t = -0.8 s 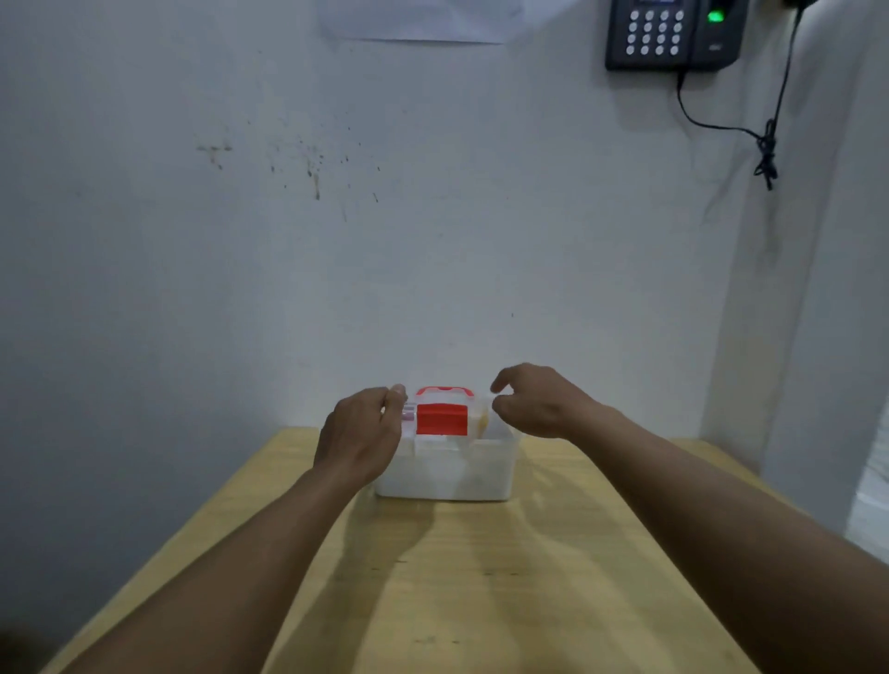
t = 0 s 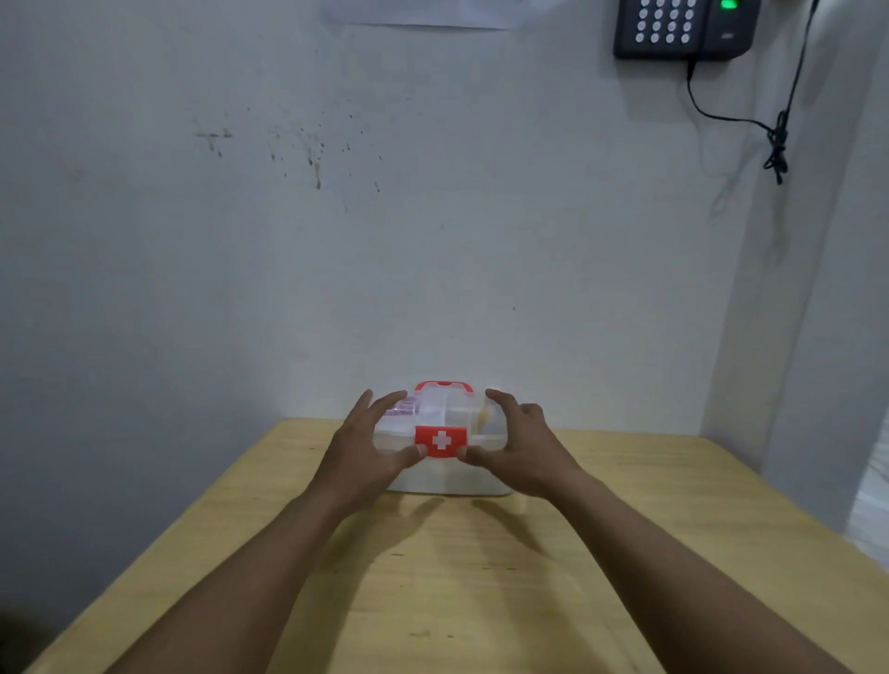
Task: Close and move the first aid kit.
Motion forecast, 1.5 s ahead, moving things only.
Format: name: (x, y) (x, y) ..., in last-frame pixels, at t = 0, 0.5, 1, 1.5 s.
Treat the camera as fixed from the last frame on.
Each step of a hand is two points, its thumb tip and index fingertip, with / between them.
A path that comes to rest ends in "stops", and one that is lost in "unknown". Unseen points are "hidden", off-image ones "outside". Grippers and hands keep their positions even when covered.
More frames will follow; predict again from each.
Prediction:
white first aid kit with red latch: (442, 439) (443, 438) (507, 426) (534, 419)
left hand: (431, 447)/(405, 391) (412, 469)/(390, 389) (475, 451)/(455, 377) (503, 441)/(481, 374)
right hand: (457, 450)/(490, 390) (483, 468)/(499, 388) (551, 452)/(563, 381) (572, 443)/(583, 377)

